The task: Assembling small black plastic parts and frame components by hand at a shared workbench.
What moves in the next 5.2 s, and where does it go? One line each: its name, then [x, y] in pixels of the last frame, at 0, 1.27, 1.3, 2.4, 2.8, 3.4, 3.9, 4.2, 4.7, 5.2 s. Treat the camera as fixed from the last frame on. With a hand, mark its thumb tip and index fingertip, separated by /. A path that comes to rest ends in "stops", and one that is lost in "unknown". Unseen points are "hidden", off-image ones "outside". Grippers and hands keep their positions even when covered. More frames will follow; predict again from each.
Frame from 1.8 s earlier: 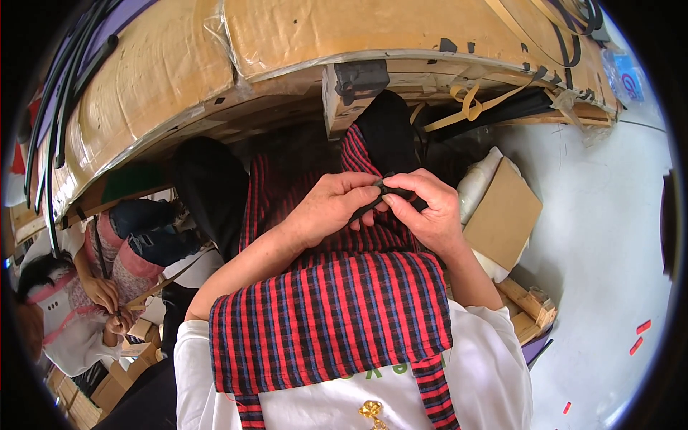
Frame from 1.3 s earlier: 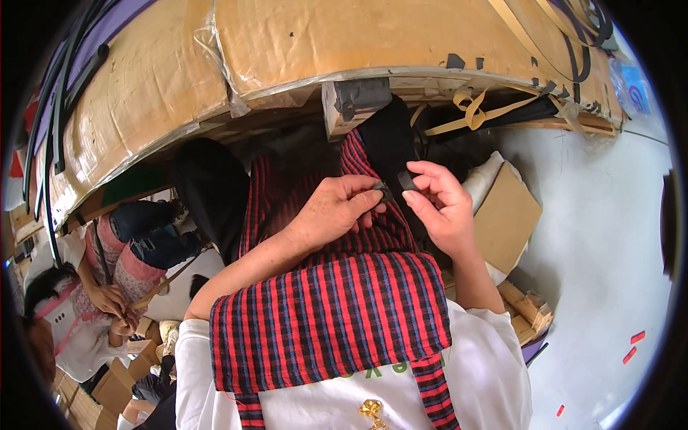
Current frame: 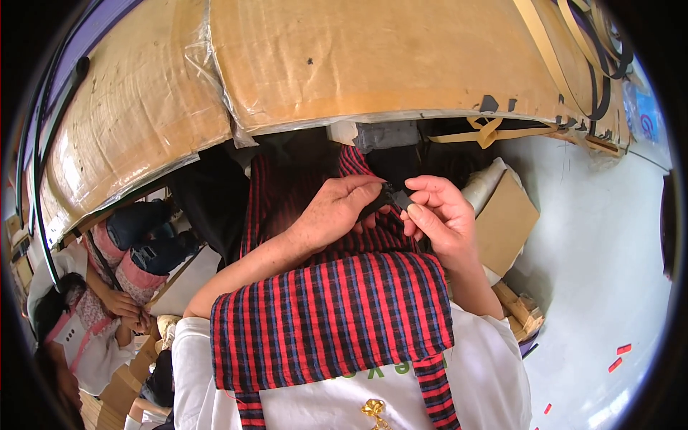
long black frame bar: [376, 200] [381, 203] [381, 203] [375, 181] [359, 174] [317, 169] [315, 166] [226, 261] [228, 271] [186, 270]
left hand: [376, 184]/[388, 189] [390, 181]/[390, 199] [390, 182]/[390, 199] [370, 179]/[373, 177] [351, 177]/[350, 178] [315, 170]/[321, 176] [311, 170]/[315, 166] [306, 197]/[305, 188] [266, 201]/[261, 196] [246, 199]/[246, 187]
right hand: [413, 208]/[409, 183] [397, 205]/[401, 175] [396, 205]/[401, 176] [386, 195]/[396, 169] [359, 192]/[371, 171] [318, 180]/[323, 165] [358, 166]/[361, 151] [346, 165]/[342, 149] unknown

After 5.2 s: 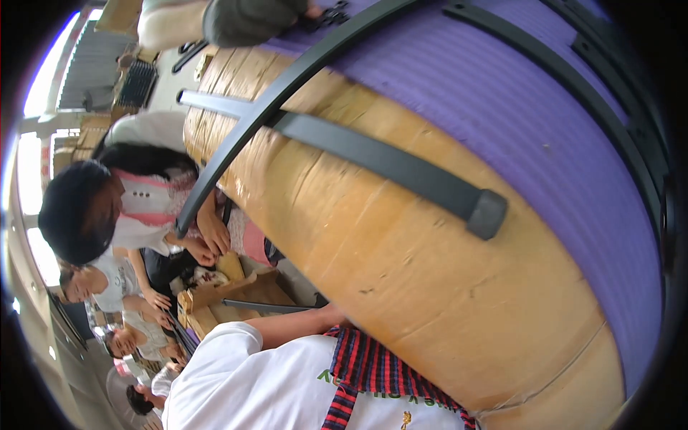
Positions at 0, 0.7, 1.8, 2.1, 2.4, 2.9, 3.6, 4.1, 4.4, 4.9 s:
long black frame bar: [296, 309] [387, 289] [418, 323] [415, 325] [411, 332] [407, 336] [396, 344] stops
short strip of black tape: hidden hidden hidden hidden hidden hidden hidden [581, 364] [580, 385] [586, 383]
left hand: [389, 311]/[396, 299] [387, 296]/[392, 289] [420, 327]/[424, 314] [414, 336]/[422, 322] [409, 343]/[416, 328] [406, 346]/[415, 326] [395, 361]/[401, 345] [399, 359]/[407, 345] stops
right hand: [411, 288]/[410, 270] [428, 320]/[431, 313] [410, 343]/[412, 341] [413, 343]/[417, 340] [410, 349]/[414, 345] [406, 357]/[410, 355] outside/[548, 428] [592, 351]/[606, 349] [591, 357]/[606, 362] [586, 386]/[607, 364]

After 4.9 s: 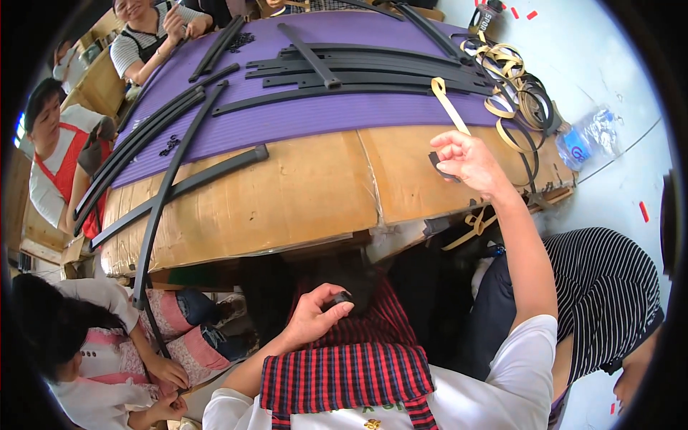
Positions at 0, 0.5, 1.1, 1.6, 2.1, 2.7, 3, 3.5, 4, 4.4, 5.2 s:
long black frame bar: [338, 300] [341, 306] [331, 293] [323, 301] [323, 305] [326, 303] [332, 307] [334, 322] [335, 317] [336, 317] [332, 324]
left hand: [350, 307]/[348, 299] [354, 312]/[350, 304] [342, 298]/[340, 292] [327, 285]/[332, 289] [327, 280]/[335, 293] [328, 277]/[338, 271] [334, 284]/[343, 279] [350, 333]/[339, 324] [350, 327]/[340, 319] [350, 325]/[340, 318] [346, 336]/[334, 327]
right hand: [441, 166]/[433, 150] [438, 161]/[434, 155] [446, 166]/[462, 165] [334, 302]/[328, 280] [340, 304]/[333, 283] [346, 301]/[342, 289] [340, 311]/[335, 290] [356, 321]/[350, 303] [351, 314]/[353, 295] [353, 307]/[348, 297] [353, 329]/[350, 308]

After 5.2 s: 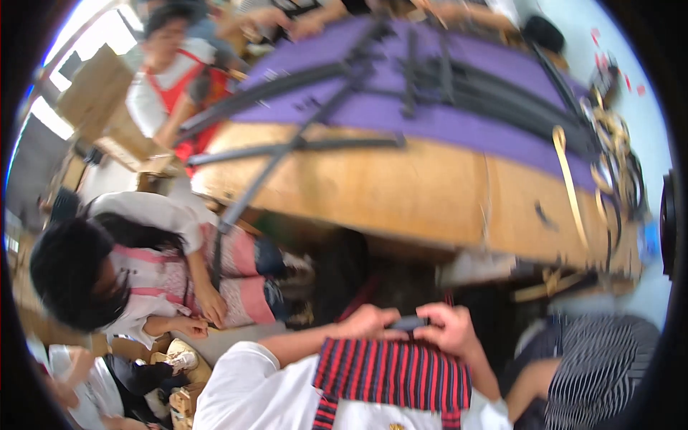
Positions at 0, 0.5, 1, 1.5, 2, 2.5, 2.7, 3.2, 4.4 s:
long black frame bar: [398, 324] [384, 323] [348, 323] [335, 329] [303, 329] [304, 329] [300, 332] [302, 332] [320, 331]
left hand: [404, 339]/[396, 327] [408, 332]/[396, 323] [402, 321]/[394, 316] [404, 315]/[396, 311] [399, 308]/[392, 304] [405, 311]/[399, 307] [403, 310]/[397, 306] [406, 315]/[400, 310] [408, 322]/[400, 316]
right hand: [416, 335]/[422, 314] [428, 331]/[435, 314] [416, 316]/[416, 303] [416, 288]/[418, 298] [404, 287]/[411, 295] [403, 294]/[414, 300] [401, 298]/[409, 303] [404, 295]/[413, 304] [409, 307]/[420, 314]

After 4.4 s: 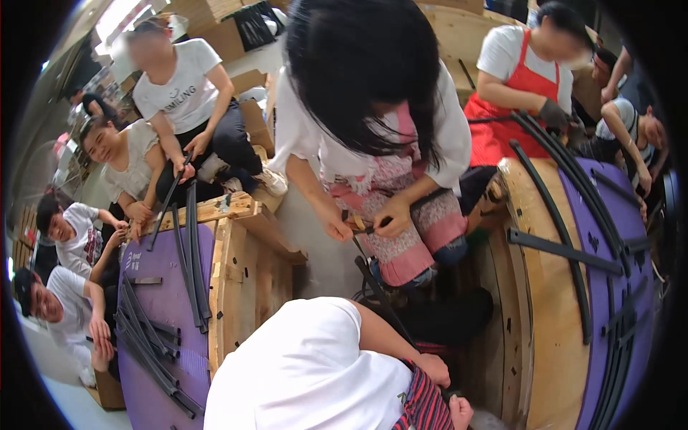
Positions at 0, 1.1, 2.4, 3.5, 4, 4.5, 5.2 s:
long black frame bar: [400, 326] [416, 348] [473, 393] [420, 371] [432, 370] [544, 350] [436, 384]
left hand: [437, 397]/[437, 387] [433, 400]/[433, 389] [469, 397]/[455, 396] [441, 423]/[440, 417] [432, 358]/[413, 360] [555, 314]/[561, 339] [443, 409]/[439, 400]
right hand: [459, 397]/[453, 407] [458, 399]/[442, 410] [479, 412]/[490, 399] outside outside [432, 409]/[440, 400] outside

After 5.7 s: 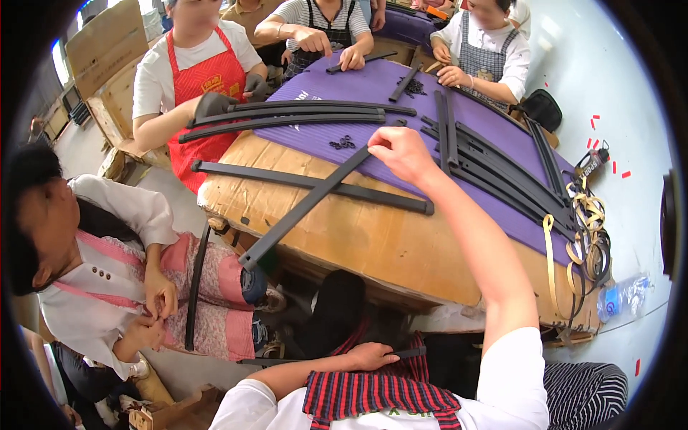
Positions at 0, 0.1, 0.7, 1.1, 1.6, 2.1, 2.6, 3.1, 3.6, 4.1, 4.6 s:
long black frame bar: [349, 358] [349, 356] [359, 357] [409, 333] [420, 351] [419, 348] [422, 349] [424, 349] [426, 355] hidden hidden
small black plastic plug: hidden hidden [366, 148] [455, 331] [447, 352] [435, 352] [429, 351] [428, 350] [428, 356] hidden hidden
left hand: [398, 359]/[388, 358] [398, 355]/[388, 355] [395, 351]/[393, 345] [410, 336]/[405, 341] [422, 354]/[421, 354] [420, 353]/[421, 348] unknown
right hand: [372, 150]/[375, 147] [363, 144]/[368, 142] [373, 147]/[371, 147] [459, 330]/[457, 323] [452, 353]/[451, 350] [438, 353]/[439, 350] [433, 353]/[433, 352] [433, 354]/[437, 351] [429, 362]/[435, 355] [428, 360]/[431, 356] [434, 351]/[439, 344]

